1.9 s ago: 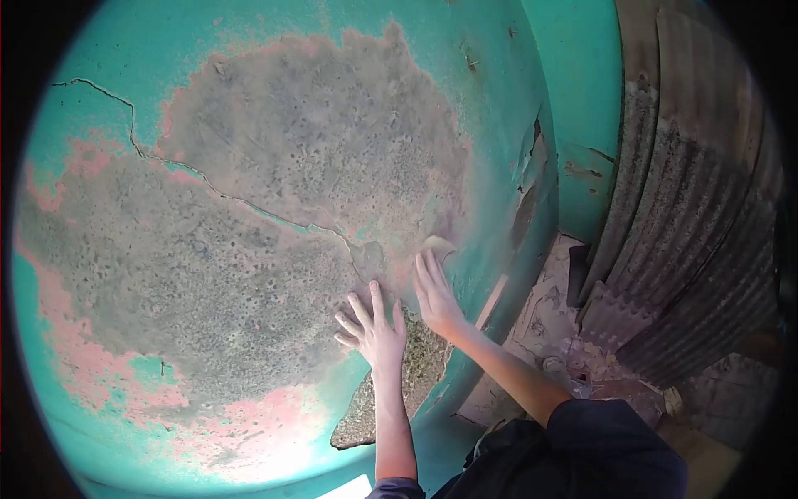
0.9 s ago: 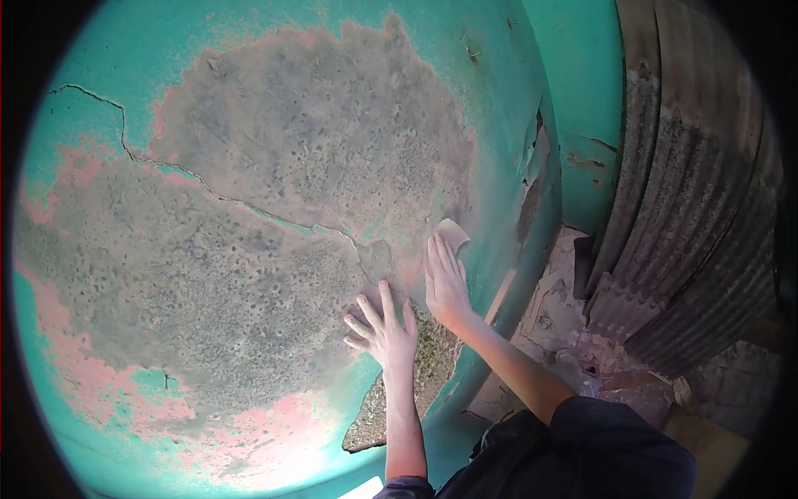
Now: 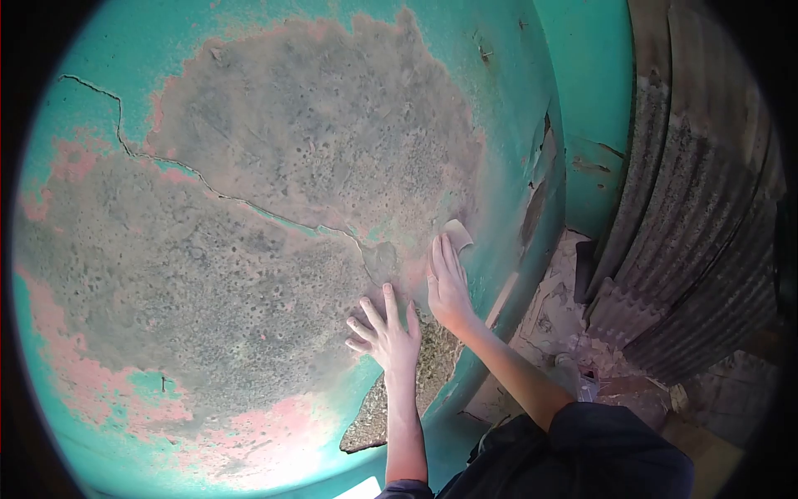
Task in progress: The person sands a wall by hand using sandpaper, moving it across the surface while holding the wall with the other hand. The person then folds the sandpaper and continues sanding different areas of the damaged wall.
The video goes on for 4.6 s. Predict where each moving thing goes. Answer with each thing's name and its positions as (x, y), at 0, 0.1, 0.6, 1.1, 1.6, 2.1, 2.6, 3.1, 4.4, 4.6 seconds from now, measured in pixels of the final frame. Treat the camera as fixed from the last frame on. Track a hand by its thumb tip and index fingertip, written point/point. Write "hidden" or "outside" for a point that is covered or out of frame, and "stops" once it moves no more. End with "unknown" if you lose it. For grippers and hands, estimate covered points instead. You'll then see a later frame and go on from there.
pale green sandpaper sheet: (454, 241) (446, 258) (449, 253) (457, 214) (482, 132) (490, 120) (484, 115) (412, 139) (360, 234) (354, 235)
left hand: (410, 307)/(385, 287) (412, 308)/(384, 287) (414, 309)/(382, 285) (421, 254)/(386, 221) (426, 251)/(382, 223) (436, 237)/(386, 211) (440, 235)/(388, 211) (432, 253)/(388, 222) (327, 337)/(288, 330) (331, 330)/(291, 325)
right hand: (430, 277)/(438, 244) (427, 293)/(433, 259) (435, 285)/(438, 252) (443, 253)/(445, 220) (463, 164)/(467, 132) (468, 146)/(473, 117) (468, 150)/(469, 122) (414, 191)/(390, 148) (364, 283)/(335, 249) (353, 278)/(332, 241)

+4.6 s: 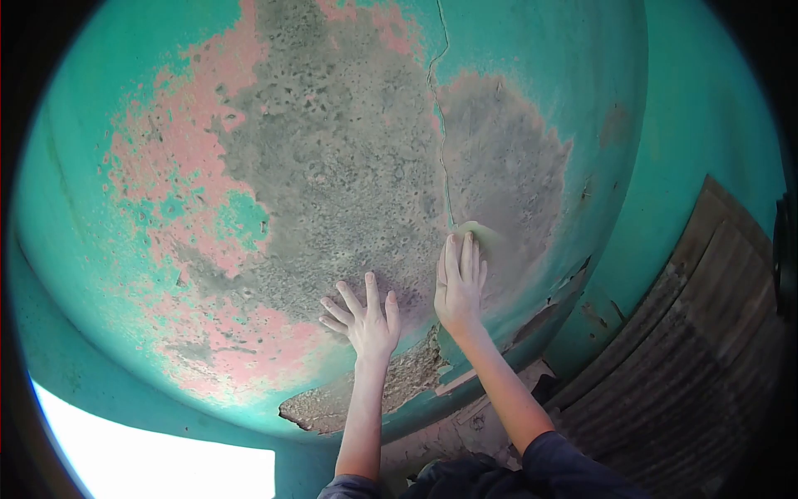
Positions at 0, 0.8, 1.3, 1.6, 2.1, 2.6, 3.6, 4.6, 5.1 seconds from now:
pale green sandpaper sheet: (466, 246) (462, 242) (467, 231) (470, 225) (472, 229) (474, 233) (477, 243) (474, 243) (462, 252)
left hand: (390, 298)/(365, 273) (394, 301)/(369, 276) (395, 301)/(372, 278) (396, 302)/(372, 277) (398, 301)/(374, 278) (397, 301)/(370, 277) (423, 290)/(398, 259) stops

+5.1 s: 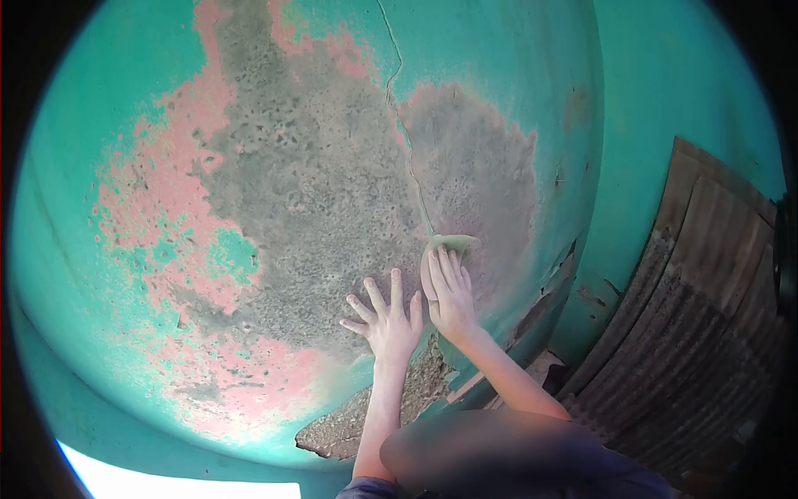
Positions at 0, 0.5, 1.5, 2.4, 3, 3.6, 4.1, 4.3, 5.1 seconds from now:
pale green sandpaper sheet: (446, 257) (432, 243) (313, 183) (242, 136) (251, 154) (252, 157) (248, 159) (240, 141) (252, 146)
left hand: (420, 300)/(391, 273) (420, 311)/(398, 283) (279, 272)/(262, 234) (274, 278)/(239, 251) (272, 278)/(236, 250) (272, 278)/(235, 251) (271, 277)/(236, 249) stops
right hand: (432, 289)/(434, 253) (426, 277)/(418, 240) (326, 229)/(285, 188) (247, 199)/(215, 152) (256, 205)/(215, 165) (256, 204)/(221, 165) (256, 214)/(222, 173) (247, 192)/(211, 151) (261, 199)/(221, 158)

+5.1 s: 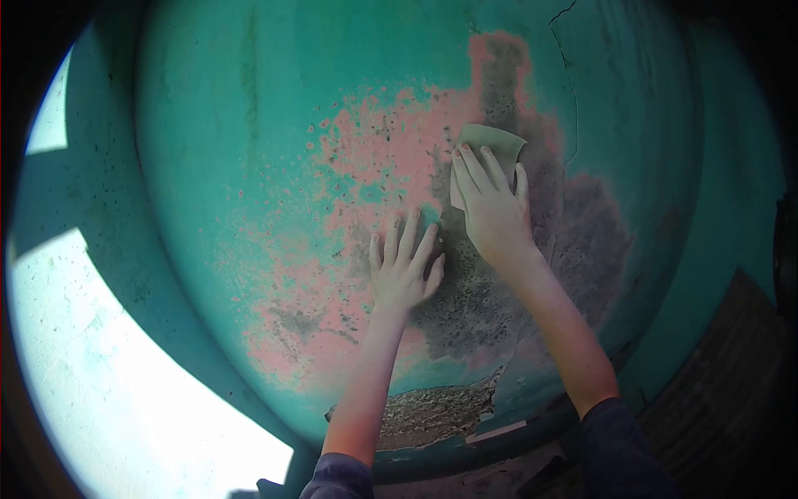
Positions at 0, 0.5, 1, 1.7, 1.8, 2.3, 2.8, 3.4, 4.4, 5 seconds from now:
pale green sandpaper sheet: (485, 162) (500, 186) (500, 163) (499, 130) (501, 140) (496, 159) (496, 141) (505, 138) (499, 153) (501, 145)
right hand: (472, 199)/(460, 157) (487, 213)/(477, 174) unknown

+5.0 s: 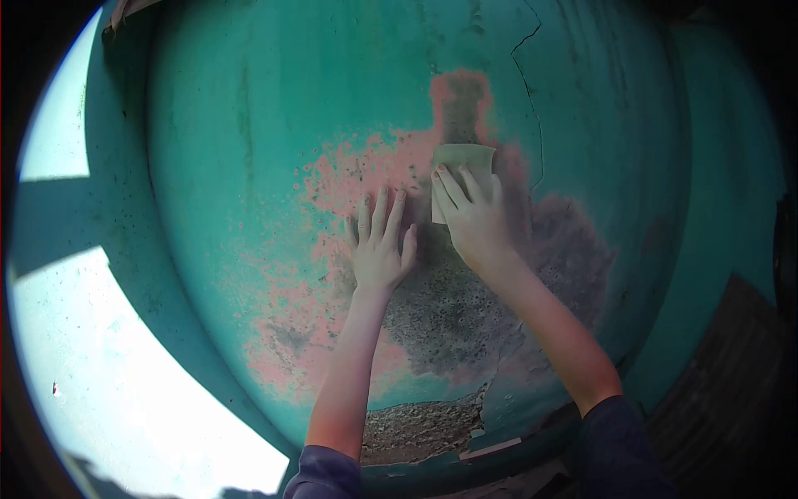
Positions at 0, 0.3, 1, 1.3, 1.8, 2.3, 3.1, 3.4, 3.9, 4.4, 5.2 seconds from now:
pale green sandpaper sheet: (461, 178) (480, 153) (467, 150) (476, 164) (471, 148) (449, 196) (424, 181) (433, 194) (438, 203) (456, 289) (381, 320)
left hand: (409, 230)/(400, 193) (424, 246)/(413, 213) (410, 257)/(408, 227) stops
right hand: (455, 212)/(440, 178) (473, 189)/(457, 153) (462, 184)/(445, 148) (471, 195)/(454, 160) (467, 183)/(449, 148) (444, 228)/(425, 196) (412, 218)/(398, 177) (422, 228)/(407, 189) (432, 235)/(415, 201) (452, 314)/(436, 284) (414, 335)/(392, 324)

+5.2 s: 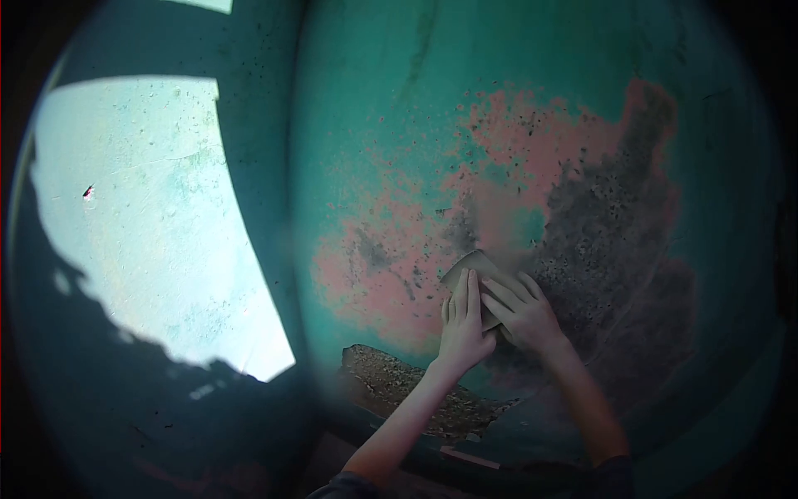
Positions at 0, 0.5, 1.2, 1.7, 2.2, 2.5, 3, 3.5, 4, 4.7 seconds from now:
pale green sandpaper sheet: (475, 284) (462, 286) (363, 269) (394, 276) (437, 310) (444, 308) (481, 328) (517, 340) (547, 376) (558, 396)
left hand: (488, 323)/(471, 271) (473, 315)/(467, 274) (397, 285)/(369, 256) (420, 288)/(396, 264) (459, 342)/(449, 302) (463, 344)/(458, 303) (464, 333)/(460, 316) (488, 344)/(488, 332) (514, 362)/(530, 335) (576, 375)/(594, 343)
right hand: (498, 316)/(484, 294) (505, 300)/(503, 273) (461, 294)/(451, 268) (464, 293)/(454, 270) (444, 333)/(448, 309) (469, 334)/(472, 315) (481, 353)/(493, 337) (490, 351)/(526, 332) (516, 375)/(552, 365) (538, 400)/(568, 390)

